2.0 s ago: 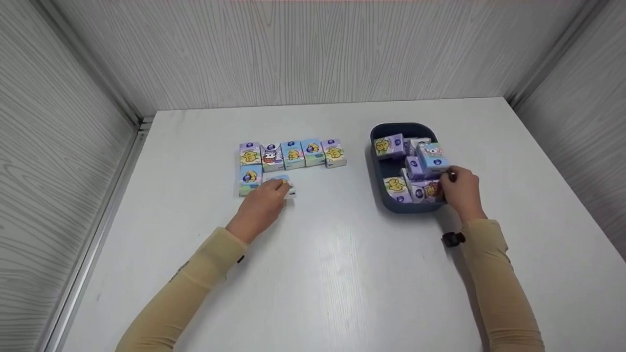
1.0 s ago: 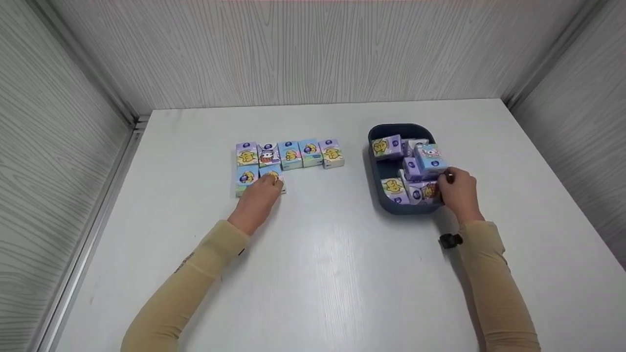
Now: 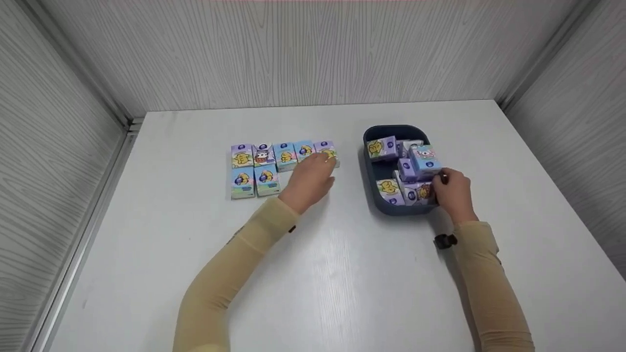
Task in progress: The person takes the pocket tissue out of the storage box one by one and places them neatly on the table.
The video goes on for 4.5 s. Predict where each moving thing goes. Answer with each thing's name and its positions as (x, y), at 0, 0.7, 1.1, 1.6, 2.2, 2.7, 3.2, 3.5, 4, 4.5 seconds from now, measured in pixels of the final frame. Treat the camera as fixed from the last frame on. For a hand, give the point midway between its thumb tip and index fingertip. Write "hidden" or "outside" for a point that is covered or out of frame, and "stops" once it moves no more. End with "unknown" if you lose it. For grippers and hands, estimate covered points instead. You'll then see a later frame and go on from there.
blue tissue pack with white cat: (424, 159) (428, 159) (427, 160) (419, 166) (412, 159) (362, 182) (326, 193) (313, 190) (298, 184) (292, 180)
left hand: (330, 166) (429, 159) (425, 163) (419, 166) (412, 163) (363, 179) (328, 192) (317, 187) (302, 178) (297, 176)

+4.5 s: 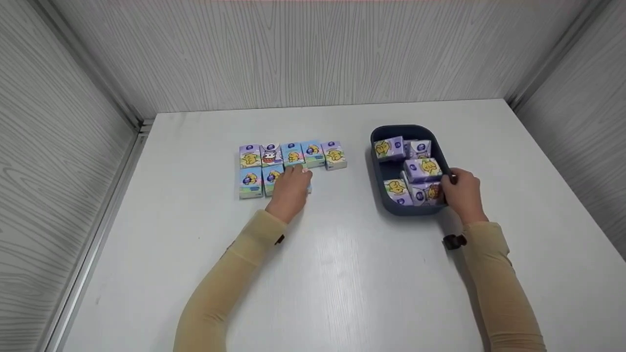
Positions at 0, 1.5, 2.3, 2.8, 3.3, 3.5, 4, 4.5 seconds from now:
purple tissue pack with yellow cartoon: hidden (403, 194) (402, 192) (405, 179) (373, 179) (357, 188) (337, 194) (319, 179)
left hand: (304, 176) (399, 185) (405, 184) (409, 170) (374, 176) (357, 186) (339, 193) (323, 179)

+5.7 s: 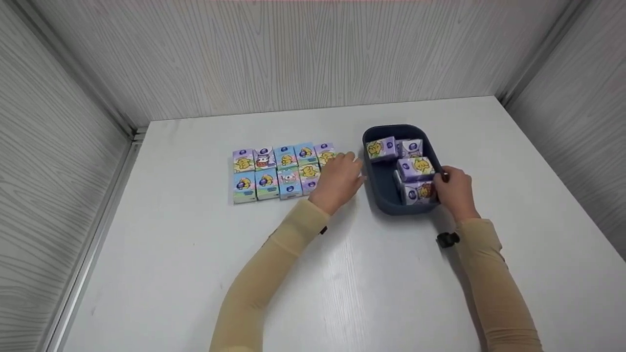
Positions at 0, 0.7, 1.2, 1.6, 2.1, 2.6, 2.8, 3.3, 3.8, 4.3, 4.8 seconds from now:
purple tissue pack with yellow cartoon: (419, 193) (419, 193) (421, 193) (420, 193) (416, 184) (400, 166) (379, 165) (357, 177) (338, 187) (331, 177) (330, 176)
left hand: (358, 167) (414, 176) (411, 180) (412, 186) (409, 179) (395, 160) (376, 160) (351, 184) (346, 193) (339, 180) (337, 177)

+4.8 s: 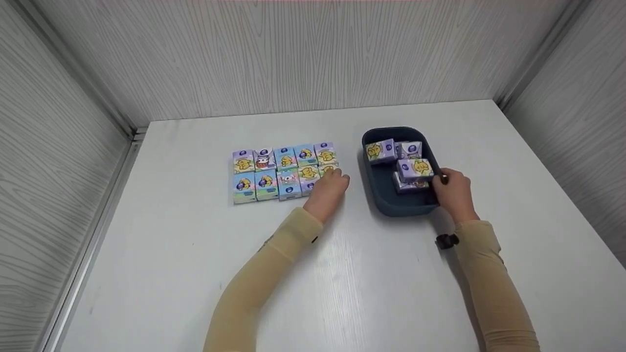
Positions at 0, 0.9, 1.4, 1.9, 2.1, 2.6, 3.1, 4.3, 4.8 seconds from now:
purple tissue pack with yellow cartoon: (415, 169) (415, 169) (414, 170) (413, 173) (411, 174) (377, 177) (290, 208) (246, 213) (244, 214)
left hand: (337, 179) (394, 156) (404, 177) (405, 170) (405, 167) (369, 179) (286, 209) (251, 217) (320, 189)

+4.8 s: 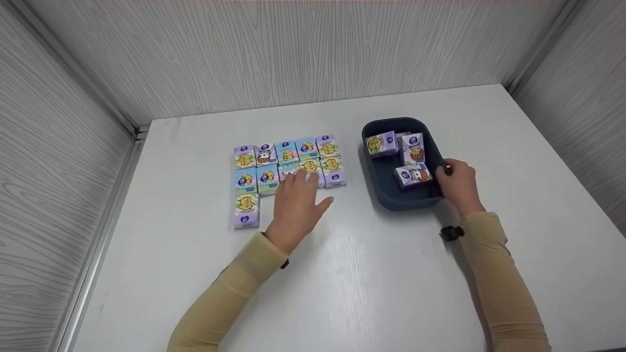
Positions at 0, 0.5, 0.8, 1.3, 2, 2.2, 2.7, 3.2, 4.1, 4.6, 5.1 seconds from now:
purple tissue pack with white cat: (413, 175) (413, 175) (413, 175) (418, 174) (417, 179) (417, 175) (394, 172) (312, 209) (279, 217) (270, 206) (269, 206)
left hand: (321, 183) (401, 160) (417, 162) (416, 165) (413, 172) (413, 172) (389, 170) (311, 205) (282, 227) (275, 212) (277, 211)

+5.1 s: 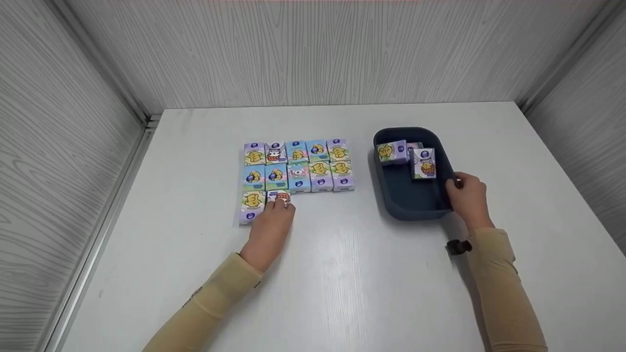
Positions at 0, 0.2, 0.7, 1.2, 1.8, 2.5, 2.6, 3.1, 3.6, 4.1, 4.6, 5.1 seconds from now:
purple tissue pack with yellow cartoon: (392, 152) (392, 152) (392, 152) (392, 152) (396, 153) (399, 157) (403, 158) (415, 158) (337, 205) (312, 212) (308, 213) (305, 208)
left hand: (283, 211) (283, 212) (295, 202) (365, 171) (397, 147) (398, 151) (401, 152) (413, 149) (341, 195) (315, 210) (309, 218) (306, 214)

